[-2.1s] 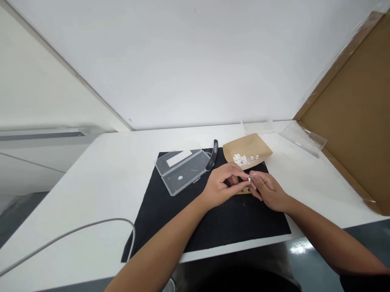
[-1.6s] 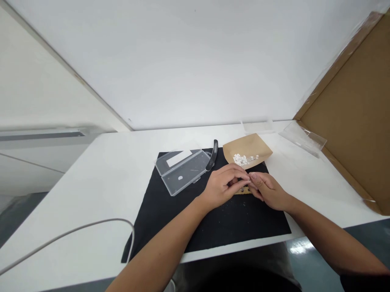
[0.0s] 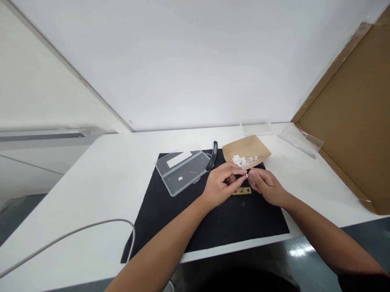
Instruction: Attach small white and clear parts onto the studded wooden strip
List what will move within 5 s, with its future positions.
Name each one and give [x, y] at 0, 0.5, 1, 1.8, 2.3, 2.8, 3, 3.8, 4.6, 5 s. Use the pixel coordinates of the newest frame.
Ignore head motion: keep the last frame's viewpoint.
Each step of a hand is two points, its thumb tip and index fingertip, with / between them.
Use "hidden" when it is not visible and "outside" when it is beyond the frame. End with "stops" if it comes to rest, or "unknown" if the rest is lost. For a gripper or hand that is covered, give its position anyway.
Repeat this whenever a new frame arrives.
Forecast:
small white part: [247, 175] [248, 176] [245, 179] [244, 178] [243, 179] [246, 179] [247, 179] [248, 182] [248, 185] [248, 186]
left hand: [246, 178]/[247, 175] [246, 179]/[247, 177] [244, 180]/[243, 183] [243, 179]/[242, 182] [243, 182]/[240, 186] [246, 184]/[243, 186] [245, 184]/[246, 184] [247, 186]/[246, 188] [252, 192]/[243, 188] [251, 190]/[244, 187]
right hand: [251, 173]/[257, 187] [249, 175]/[255, 187] [246, 177]/[254, 189] [245, 175]/[253, 190] [246, 175]/[256, 191] [247, 174]/[263, 194] [249, 173]/[261, 192] [247, 179]/[253, 188] [249, 183]/[252, 191] [250, 180]/[253, 194]

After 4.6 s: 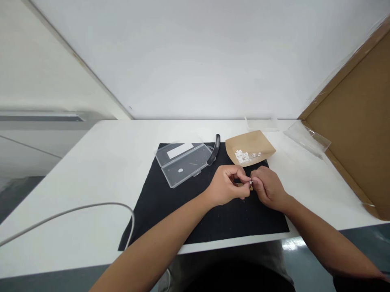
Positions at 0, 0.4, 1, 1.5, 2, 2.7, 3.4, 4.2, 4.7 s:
small white part: [251, 182] [251, 183] [255, 180] [255, 182] [255, 177] [253, 175] [254, 177] [253, 171] [251, 166]
left hand: [255, 190]/[245, 185] [254, 187]/[246, 184] [257, 187]/[252, 182] [258, 188]/[252, 184] [255, 184]/[256, 182] [255, 182]/[252, 180] [247, 177]/[235, 169] [235, 173]/[226, 170] [228, 166]/[237, 162]
right hand: [252, 180]/[254, 189] [254, 177]/[255, 191] [256, 177]/[257, 187] [256, 177]/[254, 183] [255, 173]/[251, 178] [256, 179]/[251, 177] [258, 175]/[253, 177] [257, 171]/[253, 173] [257, 169]/[251, 166]

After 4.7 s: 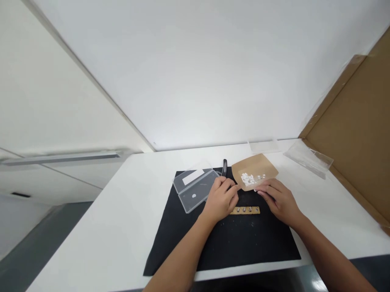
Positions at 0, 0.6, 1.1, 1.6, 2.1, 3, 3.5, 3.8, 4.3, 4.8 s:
small white part: [255, 191] [254, 203] [252, 201] [252, 200] [252, 201] [253, 200] [251, 203] stops
left hand: [235, 191]/[243, 187] [249, 206]/[253, 204] [249, 204]/[254, 203] [248, 204]/[252, 201] [251, 203]/[251, 201] [252, 208]/[254, 199] [248, 204]/[250, 205] [247, 205]/[246, 208] stops
right hand: [261, 193]/[255, 191] [255, 201]/[258, 210] [254, 202]/[255, 209] [253, 200]/[257, 209] [253, 200]/[258, 212] [256, 201]/[255, 207] [253, 203]/[252, 208] stops

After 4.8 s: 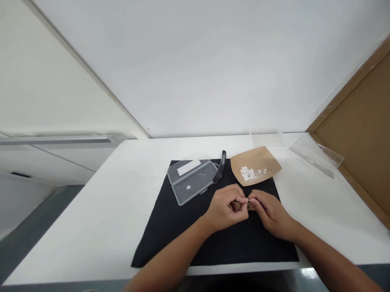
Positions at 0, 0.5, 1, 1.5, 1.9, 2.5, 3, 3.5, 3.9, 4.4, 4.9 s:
small white part: [249, 200] [249, 200] [251, 201] [253, 199] [257, 185] [251, 200] [251, 198] stops
left hand: [246, 203]/[245, 206] [245, 204]/[245, 208] [248, 205]/[248, 207] [249, 204]/[252, 202] [236, 198]/[243, 197] [249, 207]/[251, 205] [248, 202]/[250, 200] [250, 202]/[251, 201] [248, 202]/[252, 201] [249, 201]/[252, 198] [246, 200]/[253, 196]
right hand: [252, 200]/[251, 208] [251, 199]/[252, 208] [253, 200]/[253, 207] [256, 200]/[253, 203] [261, 185]/[257, 185] [254, 200]/[250, 202] [254, 199]/[250, 202] [253, 199]/[252, 207] stops

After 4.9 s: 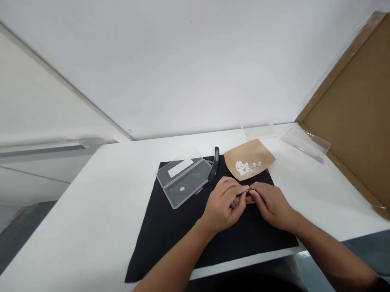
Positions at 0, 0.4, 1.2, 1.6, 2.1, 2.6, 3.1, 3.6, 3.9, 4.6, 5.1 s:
left hand: [244, 195]/[251, 189] [271, 260]/[270, 268] [242, 192]/[247, 187] [242, 195]/[247, 191] [242, 194]/[246, 191] [240, 193]/[243, 192] [240, 195]/[243, 195] [242, 195]/[244, 196] stops
right hand: [250, 193]/[250, 199] [250, 193]/[249, 198] [250, 196]/[251, 205] [250, 194]/[249, 203] [248, 194]/[248, 200] [246, 195]/[246, 203] [245, 194]/[250, 208] [247, 193]/[253, 208] [248, 191]/[254, 208] [249, 192]/[256, 209] [247, 193]/[251, 206]

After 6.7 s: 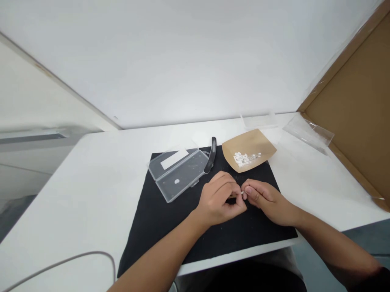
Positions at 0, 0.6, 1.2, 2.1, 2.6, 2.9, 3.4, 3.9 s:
small white part: [243, 193] [245, 191] [249, 191] [250, 195] [248, 192] [248, 184] [256, 171] [253, 179]
left hand: [240, 189]/[241, 198] [242, 192]/[245, 197] [244, 193]/[251, 192] [244, 193]/[250, 197] [243, 189]/[247, 193] [237, 181]/[241, 184] [237, 167]/[240, 169] [233, 162]/[237, 161]
right hand: [244, 188]/[246, 201] [246, 187]/[248, 200] [249, 186]/[249, 198] [252, 191]/[252, 198] [252, 193]/[251, 197] [252, 184]/[250, 186] [259, 175]/[256, 172] [255, 180]/[252, 179]

